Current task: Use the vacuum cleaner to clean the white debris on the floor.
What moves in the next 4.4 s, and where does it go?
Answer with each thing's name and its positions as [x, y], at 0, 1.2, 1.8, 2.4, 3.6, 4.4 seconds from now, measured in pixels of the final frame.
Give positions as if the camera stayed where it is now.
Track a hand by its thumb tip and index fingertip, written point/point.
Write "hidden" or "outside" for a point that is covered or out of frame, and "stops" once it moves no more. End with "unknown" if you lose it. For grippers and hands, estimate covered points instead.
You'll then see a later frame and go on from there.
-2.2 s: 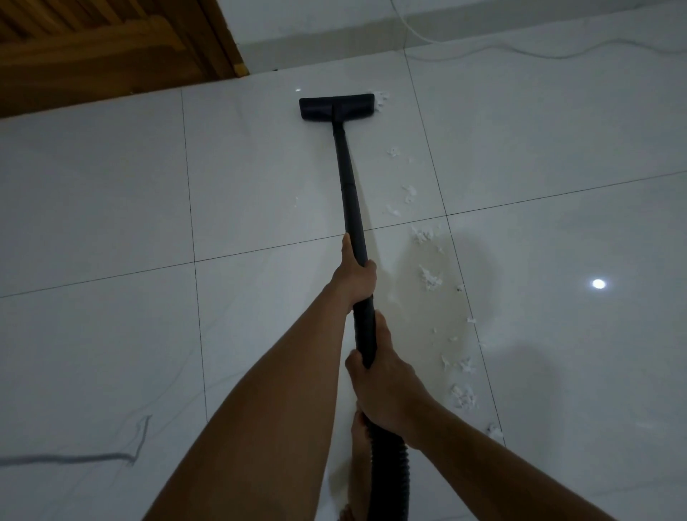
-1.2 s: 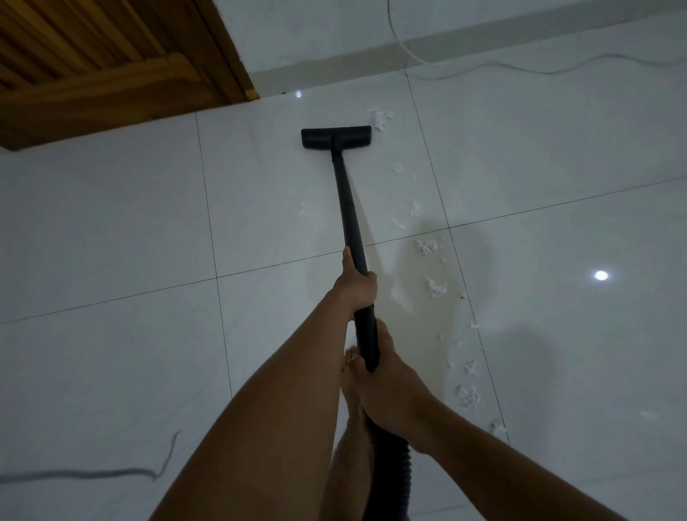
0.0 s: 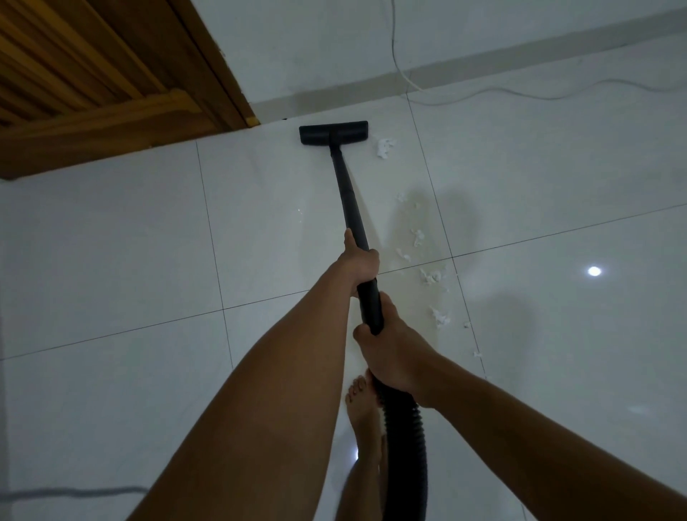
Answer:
black vacuum wand with hose and floor nozzle: [355, 227] [364, 282] [361, 271] [367, 312] outside outside
left hand: [372, 255]/[348, 229] [381, 308]/[355, 280] [376, 296]/[351, 269] [381, 329]/[356, 302] outside outside
right hand: [359, 326]/[367, 290] [369, 399]/[376, 353] [365, 380]/[374, 339] [372, 423]/[378, 384] outside outside

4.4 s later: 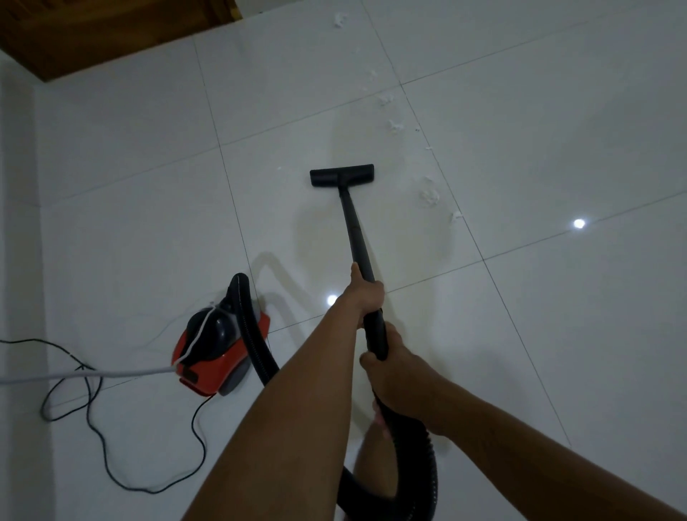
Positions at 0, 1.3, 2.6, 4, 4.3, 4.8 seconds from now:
black vacuum wand with hose and floor nozzle: [362, 258] [311, 374] [351, 408] [373, 385] [388, 386] [445, 385]
left hand: [379, 285]/[354, 262] [321, 398]/[316, 355] [355, 426]/[355, 385] [371, 414]/[366, 375] [387, 415]/[379, 376] [448, 412]/[428, 372]
right hand: [364, 355]/[371, 322] [248, 503]/[279, 458] [273, 517]/[324, 482] [310, 492]/[352, 463] [336, 502]/[372, 469] [409, 504]/[445, 463]

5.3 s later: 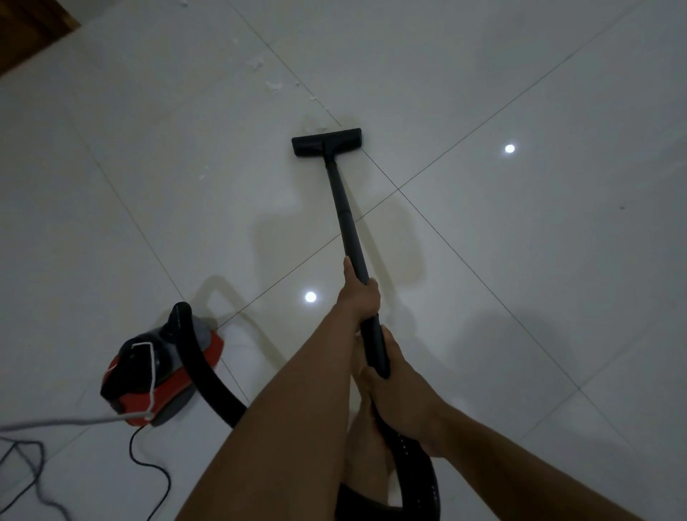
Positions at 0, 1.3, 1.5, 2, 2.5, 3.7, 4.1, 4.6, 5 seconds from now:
black vacuum wand with hose and floor nozzle: [354, 251] [351, 159] [352, 147] [357, 115] [345, 80] [307, 55] [322, 43] [360, 64] [357, 53]
left hand: [373, 279]/[345, 256] [375, 193]/[344, 179] [375, 182]/[343, 169] [380, 150]/[347, 144] [367, 114]/[337, 112] [331, 89]/[303, 87] [346, 85]/[321, 83] [381, 107]/[349, 105] [378, 97]/[348, 93]
right hand: [361, 364]/[373, 318] [369, 248]/[373, 213] [369, 232]/[370, 198] [388, 188]/[387, 153] [378, 135]/[373, 113] [339, 101]/[337, 83] [347, 82]/[344, 73] [387, 105]/[384, 100] [384, 96]/[379, 84]

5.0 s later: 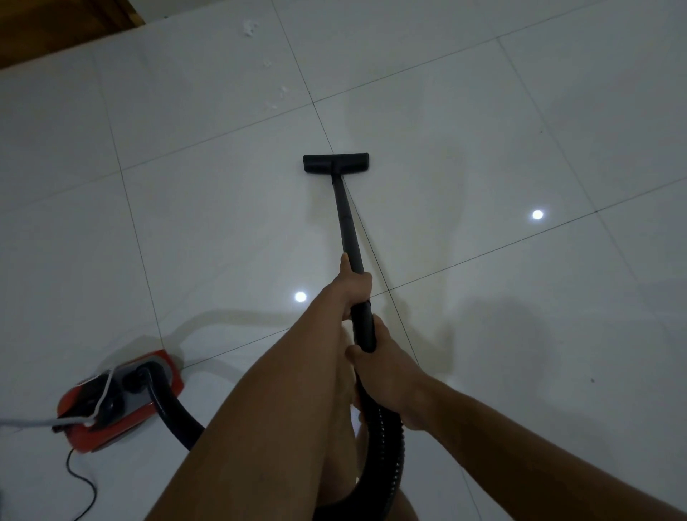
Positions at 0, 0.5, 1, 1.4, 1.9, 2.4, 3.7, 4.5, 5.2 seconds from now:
black vacuum wand with hose and floor nozzle: [352, 250] [335, 230] [324, 238] [306, 213] [300, 205] [298, 173] [284, 108] [277, 58] [261, 20]
left hand: [365, 279]/[344, 253] [351, 261]/[331, 237] [342, 267]/[322, 246] [324, 238]/[301, 221] [317, 229]/[296, 215] [317, 198]/[295, 186] [306, 137]/[285, 129] [297, 89]/[276, 82] [280, 50]/[263, 47]
right hand: [344, 349]/[353, 311] [328, 322]/[338, 287] [323, 329]/[332, 296] [313, 286]/[318, 265] [310, 279]/[316, 257] [307, 239]/[313, 218] [294, 164]/[295, 147] [283, 107]/[290, 92] [264, 60]/[268, 56]

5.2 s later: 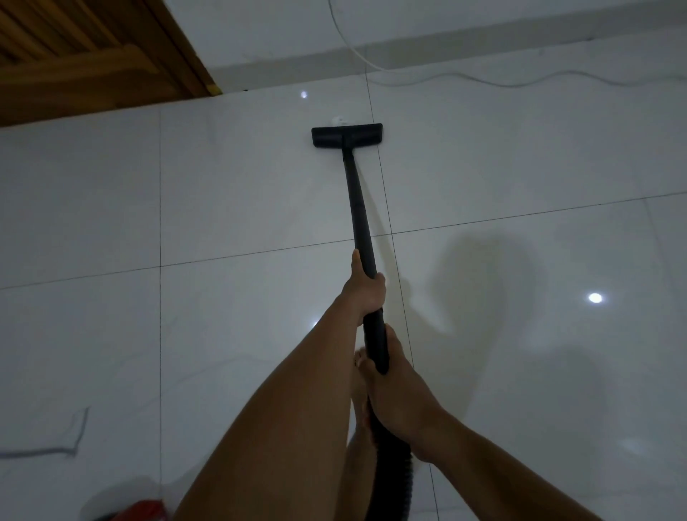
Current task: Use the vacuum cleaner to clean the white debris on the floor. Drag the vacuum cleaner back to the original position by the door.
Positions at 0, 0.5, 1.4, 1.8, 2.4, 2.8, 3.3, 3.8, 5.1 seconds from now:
black vacuum wand with hose and floor nozzle: [365, 247] [359, 194] [353, 168] [358, 226] outside hidden hidden hidden outside
left hand: [380, 275]/[355, 249] [373, 225]/[351, 204] [367, 198]/[345, 178] [374, 257]/[350, 232] [327, 462]/[341, 457] unknown
right hand: [361, 358]/[366, 326] [352, 288]/[363, 258] [343, 253]/[353, 226] [353, 335]/[364, 295] outside unknown

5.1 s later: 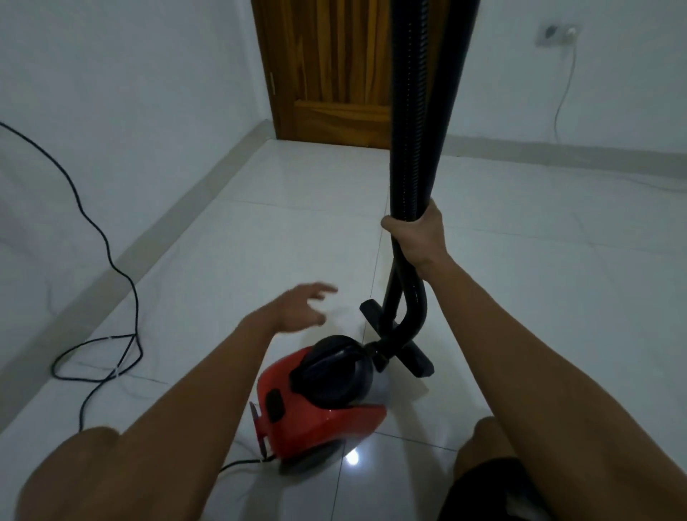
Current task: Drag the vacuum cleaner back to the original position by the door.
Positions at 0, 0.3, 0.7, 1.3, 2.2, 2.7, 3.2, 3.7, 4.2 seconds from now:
black vacuum wand with hose and floor nozzle: [421, 177] [419, 175] [409, 173] [423, 171] outside outside outside outside outside
red and black vacuum cleaner canister: [322, 400] [322, 400] [322, 400] [326, 396] [358, 167] outside outside outside [248, 17]
left hand: [325, 324]/[339, 292] [275, 418]/[299, 345] [277, 397]/[298, 342] [361, 335]/[344, 357] [437, 69]/[395, 107] outside outside outside outside/[256, 10]
right hand: [382, 224]/[399, 210] [380, 224]/[396, 210] [372, 228]/[386, 214] [384, 229]/[404, 212] outside outside outside outside outside

